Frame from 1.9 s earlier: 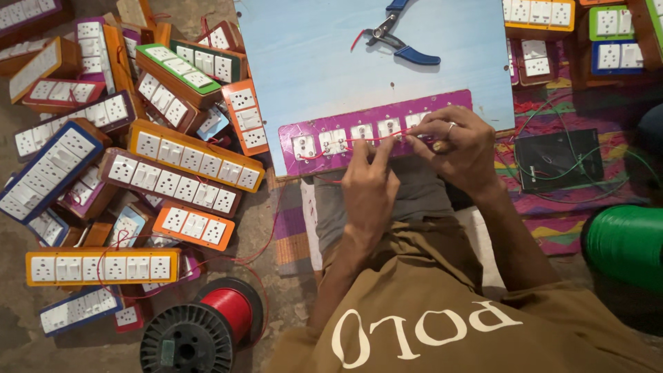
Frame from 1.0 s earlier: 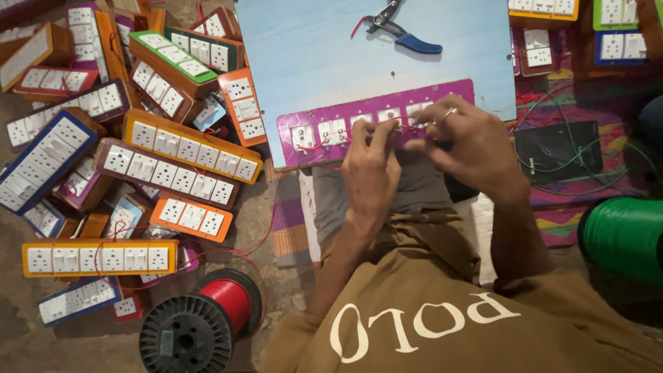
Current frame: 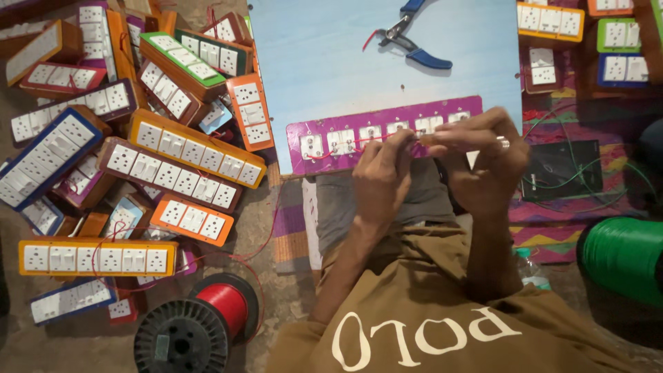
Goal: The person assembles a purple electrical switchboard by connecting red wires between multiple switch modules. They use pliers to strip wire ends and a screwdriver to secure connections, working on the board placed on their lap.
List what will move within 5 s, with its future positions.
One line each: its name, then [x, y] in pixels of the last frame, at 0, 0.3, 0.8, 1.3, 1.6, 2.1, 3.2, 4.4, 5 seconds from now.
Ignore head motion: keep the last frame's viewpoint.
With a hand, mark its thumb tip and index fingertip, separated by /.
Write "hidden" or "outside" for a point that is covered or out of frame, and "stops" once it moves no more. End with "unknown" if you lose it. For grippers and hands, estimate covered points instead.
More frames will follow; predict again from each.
blue-handled wire stripping pliers: [406, 36] [406, 36] [406, 36] [406, 36] [406, 36] [406, 36] [470, 41] [416, 187] [439, 184]
yellow-handled screwdriver: [445, 140] [435, 141] [433, 120] [429, 114] [427, 117] [441, 104] [383, 104] stops
red wire: [399, 140] [394, 137] [400, 126] [395, 116] [392, 118] [393, 120] [373, 142] [388, 156] [388, 149]
left hand: [408, 150]/[408, 131] [409, 147]/[403, 132] [404, 141]/[408, 122] [399, 143]/[402, 110] [397, 144]/[401, 111] [404, 133]/[400, 112] [384, 152]/[378, 140] [389, 165]/[389, 153] [391, 156]/[384, 153]
right hand: [431, 138]/[435, 135] [442, 148]/[433, 154] [445, 124]/[440, 107] [433, 124]/[426, 101] [435, 125]/[422, 96] [452, 93]/[466, 81] [459, 74]/[474, 16] [408, 193]/[405, 164] [423, 190]/[427, 162]

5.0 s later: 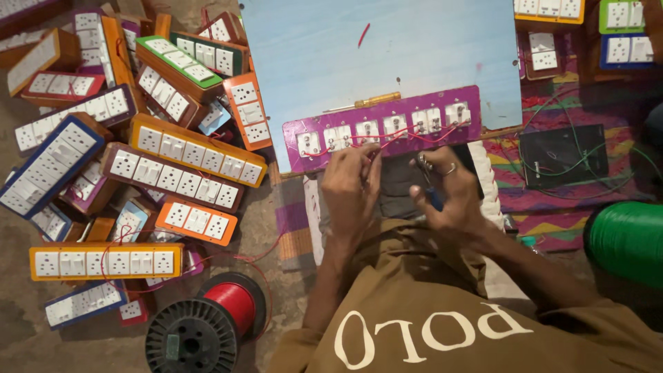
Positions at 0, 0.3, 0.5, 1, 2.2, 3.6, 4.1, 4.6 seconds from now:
blue-handled wire stripping pliers: [430, 184] [435, 165] [443, 160] [463, 139] [379, 40] stops
yellow-handled screwdriver: [369, 102] [369, 102] [369, 102] [369, 102] [398, 127] [431, 142] [412, 159] [407, 158]
red wire: [377, 149] [398, 139] [402, 137] [405, 146] [374, 139] [387, 142] [366, 140] [367, 138]
left hand: [381, 156]/[373, 153] [399, 141]/[397, 131] [405, 145]/[399, 133] [429, 144]/[397, 141] [377, 149]/[363, 144] [385, 140]/[366, 141] [353, 159]/[354, 157] [357, 157]/[353, 145]
right hand: [415, 190]/[418, 161] [429, 175]/[429, 134] [438, 172]/[437, 138] [446, 152]/[456, 126] [386, 129]/[393, 111] [409, 148]/[412, 134] [387, 142]/[392, 135] [383, 143]/[385, 135]

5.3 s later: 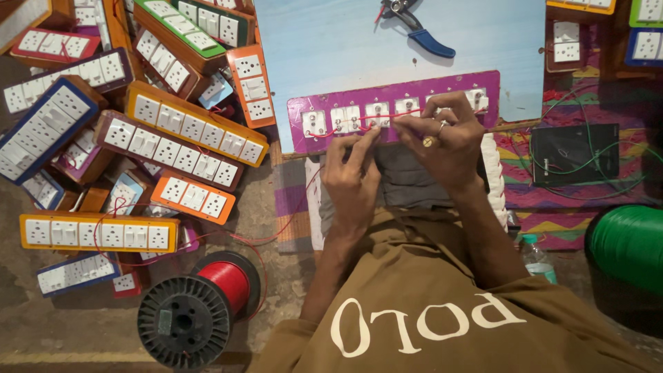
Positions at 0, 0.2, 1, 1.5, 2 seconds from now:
yellow-handled screwdriver: [427, 140] [430, 140] [417, 132] [417, 128] [423, 135]
left hand: [369, 150]/[376, 126] [370, 152]/[377, 127] [371, 140]/[373, 115] [376, 140]/[376, 119] [374, 135]/[382, 111]

